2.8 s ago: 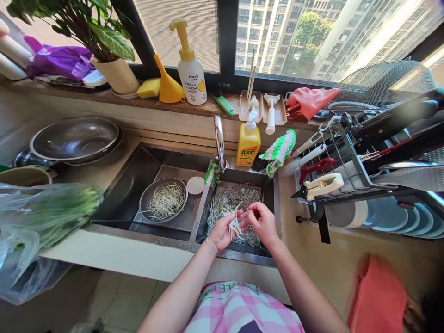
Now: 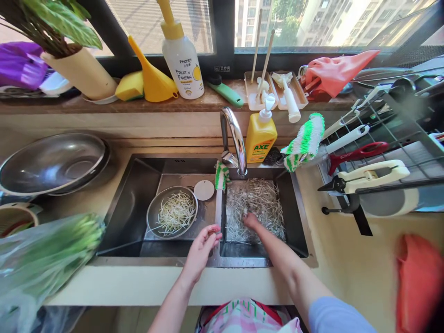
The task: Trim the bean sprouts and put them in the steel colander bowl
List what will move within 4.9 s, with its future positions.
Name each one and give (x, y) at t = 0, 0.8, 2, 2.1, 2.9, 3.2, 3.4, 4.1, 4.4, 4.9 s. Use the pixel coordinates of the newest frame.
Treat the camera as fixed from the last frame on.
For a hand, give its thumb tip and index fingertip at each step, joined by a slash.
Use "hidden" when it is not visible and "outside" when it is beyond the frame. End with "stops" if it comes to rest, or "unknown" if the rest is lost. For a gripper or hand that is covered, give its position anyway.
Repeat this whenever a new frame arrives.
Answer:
bunch of white bean sprouts: hidden hidden (255, 223) (256, 224) (262, 235) (265, 234) (269, 236) (267, 234) (264, 234) (252, 229)
left hand: (216, 234)/(217, 228) (244, 240)/(244, 237) (263, 225)/(262, 219) (265, 227)/(264, 221) (268, 237)/(269, 236) (272, 239)/(271, 241) (274, 244)/(277, 244) (270, 240)/(277, 236) (266, 236)/(273, 233) (250, 220)/(257, 212)

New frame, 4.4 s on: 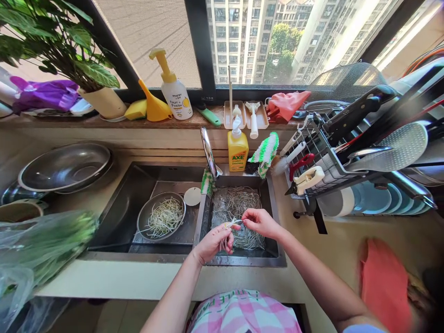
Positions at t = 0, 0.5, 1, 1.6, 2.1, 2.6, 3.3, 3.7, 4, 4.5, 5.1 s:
bunch of white bean sprouts: (230, 228) (222, 225) (224, 226) (225, 222) (220, 218) stops
left hand: (231, 230)/(239, 228) (220, 216)/(228, 211) (224, 218)/(227, 214) (227, 216)/(225, 215) (217, 212)/(218, 210) (221, 212)/(222, 210) (221, 210)/(222, 209) (224, 211)/(225, 211) (223, 211)/(224, 213) (220, 211)/(222, 212) (217, 212)/(219, 212)
right hand: (245, 222)/(243, 225) (246, 217)/(244, 215) (234, 232)/(231, 232) (239, 227)/(236, 229) (233, 230)/(233, 227) (233, 228)/(236, 231) (233, 229)/(228, 224) (231, 227)/(226, 228) (232, 229)/(228, 230) (244, 215)/(242, 213) (243, 215)/(241, 213)

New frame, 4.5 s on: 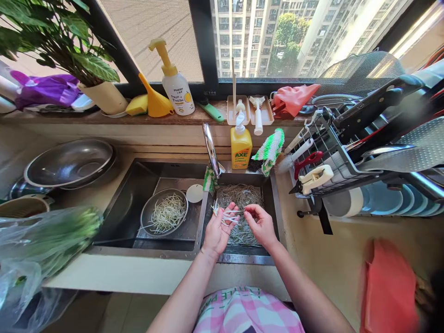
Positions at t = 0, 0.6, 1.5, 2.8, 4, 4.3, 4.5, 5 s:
bunch of white bean sprouts: (226, 216) (224, 214) (222, 219) (169, 213) (242, 216) (234, 228) (235, 225) (234, 222)
left hand: (223, 210)/(225, 211) (220, 210)/(222, 210) (220, 214)/(226, 211) (172, 212)/(174, 208) (242, 214)/(241, 214) (237, 216)/(236, 218) (234, 217)/(235, 218) (233, 217)/(236, 213)
right hand: (247, 214)/(245, 212) (246, 213)/(244, 211) (245, 227)/(247, 233) (246, 232)/(247, 236) (259, 236)/(258, 239) (257, 237)/(256, 240) (255, 232)/(253, 231) (252, 228)/(250, 228)

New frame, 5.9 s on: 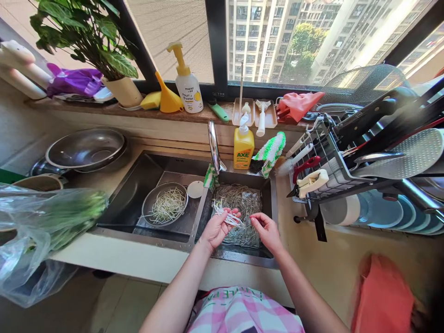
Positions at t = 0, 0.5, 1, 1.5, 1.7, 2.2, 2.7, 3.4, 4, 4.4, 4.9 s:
bunch of white bean sprouts: (229, 217) (231, 217) (231, 220) (234, 223) (234, 221) (232, 218) (230, 215) (232, 218) (229, 218) (241, 226) (237, 235)
left hand: (229, 213)/(230, 211) (229, 212)/(230, 210) (232, 215)/(232, 213) (233, 216)/(234, 214) (233, 215)/(233, 213) (236, 215)/(235, 213) (229, 211)/(229, 209) (234, 212)/(233, 212) (232, 214)/(232, 214) (246, 229)/(247, 231) (240, 239)/(243, 243)
right hand: (251, 219)/(249, 219) (248, 223)/(244, 227) (243, 227)/(243, 230) (244, 227)/(246, 231) (251, 221)/(251, 224) (246, 225)/(244, 227) (251, 221)/(251, 223) (244, 232)/(241, 233) (250, 228)/(247, 227) (251, 208)/(245, 200) (247, 218)/(244, 214)

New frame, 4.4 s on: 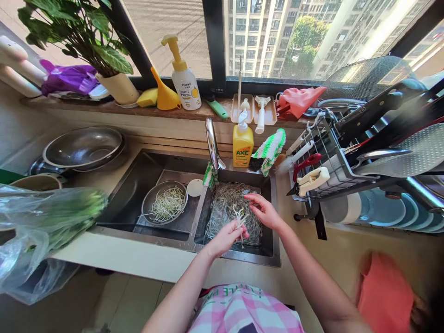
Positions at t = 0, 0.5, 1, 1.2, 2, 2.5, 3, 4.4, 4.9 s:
bunch of white bean sprouts: (240, 225) (236, 234) (233, 224) (232, 222) (224, 216) (236, 225) (237, 226) (234, 225) (234, 223)
left hand: (245, 228)/(246, 230) (239, 238)/(241, 242) (237, 221)/(239, 219) (237, 218)/(237, 217) (231, 215)/(231, 215) (244, 227)/(243, 231) (244, 229)/(243, 233) (241, 223)/(241, 225) (244, 222)/(243, 223)
right hand: (250, 207)/(244, 199) (246, 217)/(243, 213) (253, 214)/(251, 213) (247, 219)/(246, 216) (250, 220)/(248, 222) (241, 212)/(239, 211) (244, 212)/(242, 213) (254, 213)/(252, 211) (238, 220)/(237, 220)

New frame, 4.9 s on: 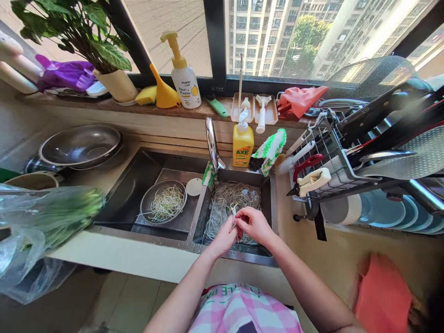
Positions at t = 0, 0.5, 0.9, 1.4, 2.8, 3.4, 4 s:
bunch of white bean sprouts: (233, 223) (238, 222) (238, 223) (239, 224) (223, 219) (232, 225) (228, 221)
left hand: (243, 222)/(243, 223) (247, 229)/(247, 224) (246, 226)/(246, 223) (247, 228)/(248, 227) (219, 210)/(222, 209) (234, 221)/(237, 221) (224, 210)/(229, 211)
right hand: (237, 220)/(236, 220) (239, 223)/(239, 224) (244, 217)/(246, 219) (248, 222)/(244, 223) (237, 228)/(235, 228) (247, 217)/(247, 217) (245, 224)/(245, 224)

